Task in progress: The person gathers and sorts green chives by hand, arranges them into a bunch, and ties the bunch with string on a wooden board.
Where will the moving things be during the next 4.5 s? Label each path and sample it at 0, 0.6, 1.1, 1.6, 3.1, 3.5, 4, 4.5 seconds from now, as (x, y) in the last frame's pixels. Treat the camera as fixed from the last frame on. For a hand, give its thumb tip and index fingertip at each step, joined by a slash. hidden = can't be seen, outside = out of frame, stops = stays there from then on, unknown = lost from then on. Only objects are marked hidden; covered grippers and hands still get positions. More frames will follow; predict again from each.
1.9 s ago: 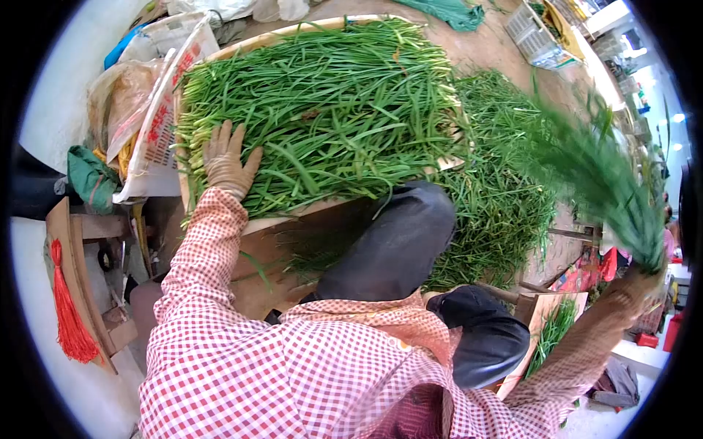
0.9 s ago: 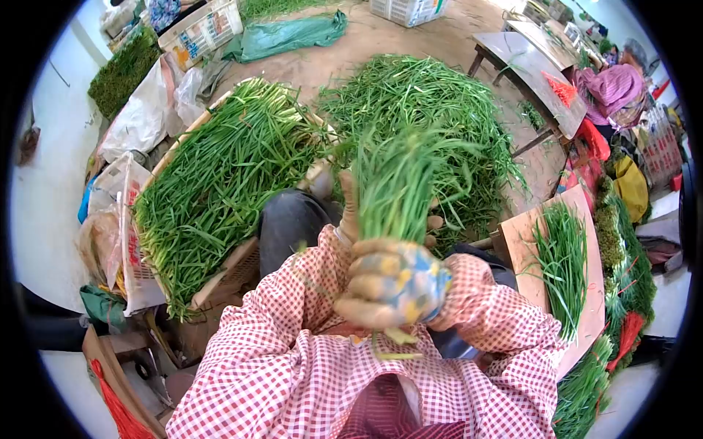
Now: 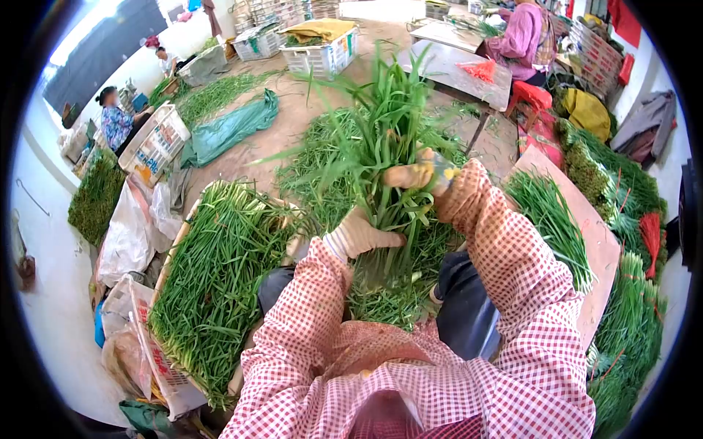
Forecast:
bunch of green chives: (393, 170) (395, 201) (376, 239) (365, 244) (378, 326) (351, 308) (357, 300) (353, 305)
left hand: (403, 244)/(403, 201) (383, 254)/(375, 221) (373, 229)/(390, 233) (368, 262)/(380, 254) (377, 357)/(385, 325) (351, 359)/(357, 335) (357, 345)/(350, 324) (352, 348)/(347, 326)
right hand: (411, 161)/(379, 148) (388, 197)/(374, 186) (358, 260)/(339, 240) (416, 261)/(396, 256) (369, 287)/(363, 281) (442, 174)/(438, 179) (381, 294)/(383, 276) (401, 270)/(400, 261)

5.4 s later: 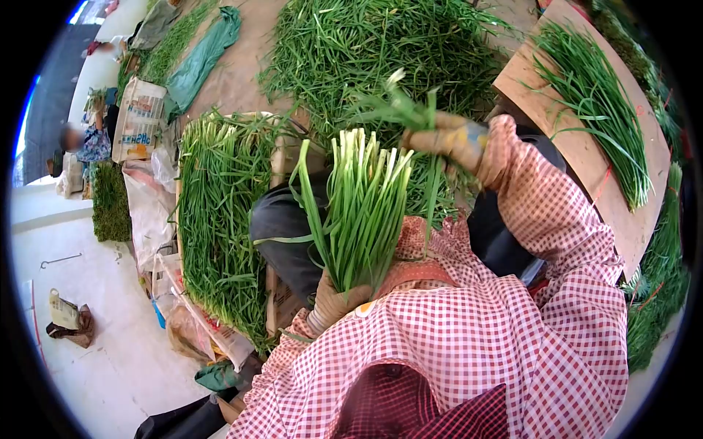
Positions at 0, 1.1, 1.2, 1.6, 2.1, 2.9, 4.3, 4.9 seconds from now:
bunch of green chives: (360, 219) (379, 226) (380, 225) (383, 227) (393, 232) (400, 229) (375, 228) (370, 228)
left hand: (368, 290)/(354, 253) (378, 293)/(363, 251) (378, 293)/(363, 249) (378, 291)/(371, 249) (381, 292)/(376, 255) (390, 290)/(382, 248) (369, 303)/(364, 254) (365, 303)/(356, 254)
right hand: (412, 136)/(404, 124) (420, 167)/(406, 170) (426, 163)/(411, 166) (422, 150)/(413, 154) (388, 183)/(382, 171) (380, 133)/(381, 107) (440, 125)/(428, 138) (406, 138)/(400, 91)

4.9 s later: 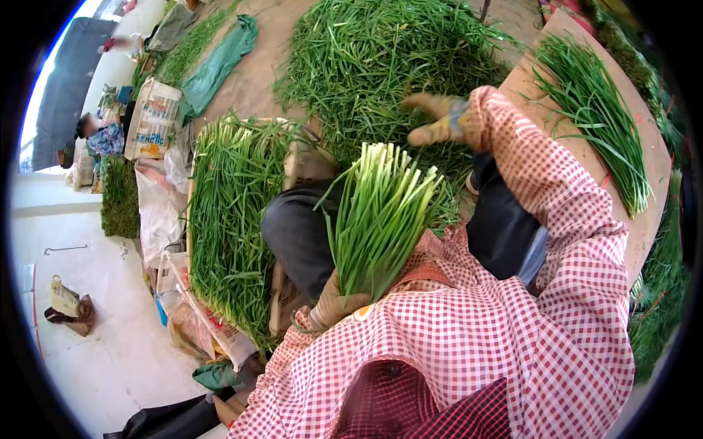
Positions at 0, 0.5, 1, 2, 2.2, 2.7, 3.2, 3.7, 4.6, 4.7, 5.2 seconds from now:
bunch of green chives: (376, 228) (341, 224) (347, 217) (368, 222) (369, 220) (378, 225) (385, 222) (381, 225) (358, 228) (356, 227) (340, 228)
left hand: (368, 299)/(362, 253) (338, 294)/(349, 259) (343, 287)/(328, 249) (375, 279)/(382, 240) (378, 276)/(375, 235) (380, 276)/(370, 236) (387, 277)/(375, 239) (384, 272)/(372, 239) (369, 275)/(372, 238) (369, 276)/(371, 239) (348, 276)/(359, 240)
right hand: (411, 143)/(407, 102) (437, 145)/(431, 125) (431, 128)/(367, 137) (426, 161)/(415, 148) (390, 207)/(395, 174) (415, 92)/(420, 74) (405, 99)/(404, 95) (379, 161)/(383, 154) (384, 199)/(376, 183) (378, 170)/(376, 163) (418, 212)/(420, 205)

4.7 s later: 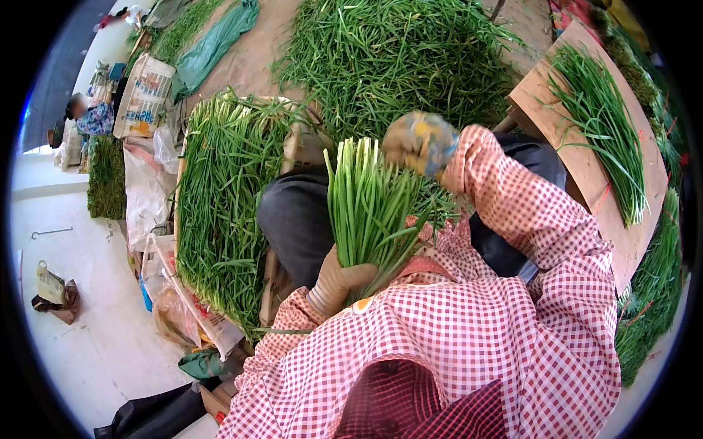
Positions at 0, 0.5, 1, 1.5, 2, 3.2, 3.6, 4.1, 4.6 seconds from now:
bunch of green chives: (365, 217) (347, 217) (344, 222) (349, 221) (346, 217) (421, 217) (422, 88) (404, 124) (334, 187)
left hand: (379, 270)/(379, 230) (355, 269)/(364, 231) (361, 279)/(355, 233) (362, 274)/(365, 235) (356, 270)/(354, 229) (408, 278)/(401, 186) (282, 223)/(278, 188) (452, 257)/(489, 236) (312, 207)/(370, 187)
right hand: (389, 158)/(386, 151) (427, 205)/(425, 197) (403, 183)/(389, 180) (419, 137)/(422, 137) (405, 167)/(397, 178) (483, 115)/(469, 103) (412, 11)/(422, 3) (406, 30)/(417, 18) (355, 300)/(332, 287)

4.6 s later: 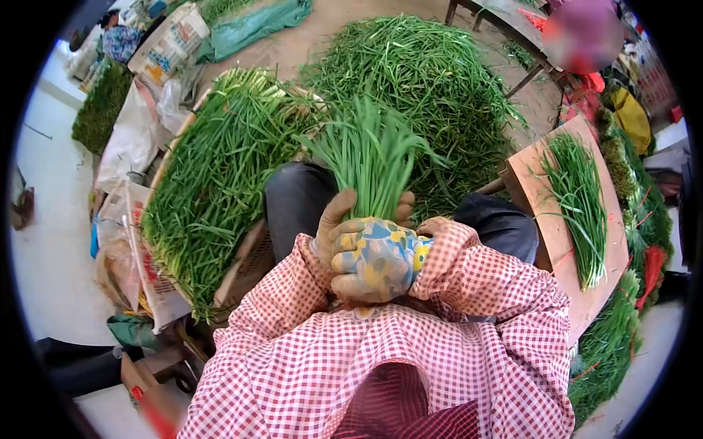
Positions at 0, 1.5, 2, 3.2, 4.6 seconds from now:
bunch of green chives: (371, 176) (400, 124) (377, 105) (430, 137) (415, 128)
left hand: (348, 185)/(398, 187) (407, 134)/(411, 99) (399, 135)/(413, 124) (422, 213)/(436, 201) (413, 212)/(420, 204)
right hand: (351, 287)/(336, 267) (492, 92)/(479, 63) (391, 201)/(424, 152) (431, 192)/(417, 168) (465, 72)/(466, 73)

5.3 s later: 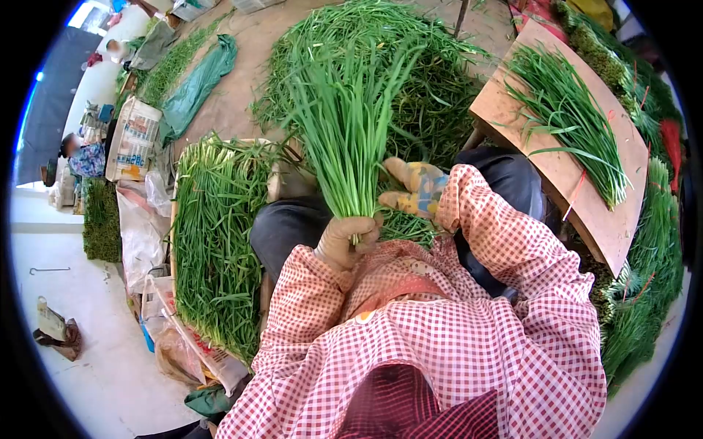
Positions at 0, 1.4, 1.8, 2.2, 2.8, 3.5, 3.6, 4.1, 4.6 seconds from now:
bunch of green chives: (349, 137) (326, 136) (355, 88) (381, 151) (365, 189) (337, 174) (360, 183) (336, 154) (418, 186)
left hand: (368, 225)/(375, 208) (347, 243)/(343, 232) (350, 163)/(336, 149) (365, 219)/(346, 189) (365, 197)/(405, 184) (290, 157)/(295, 116) (317, 170)/(321, 112) (378, 172)/(357, 119) (319, 135)/(325, 118)
right hand: (382, 201)/(381, 169) (491, 26)/(485, 33) (367, 186)/(376, 184) (354, 171)/(349, 176) (389, 246)/(374, 240) (519, 190)/(488, 160) (507, 202)/(461, 154) (416, 258)/(440, 166) (515, 221)/(511, 190)

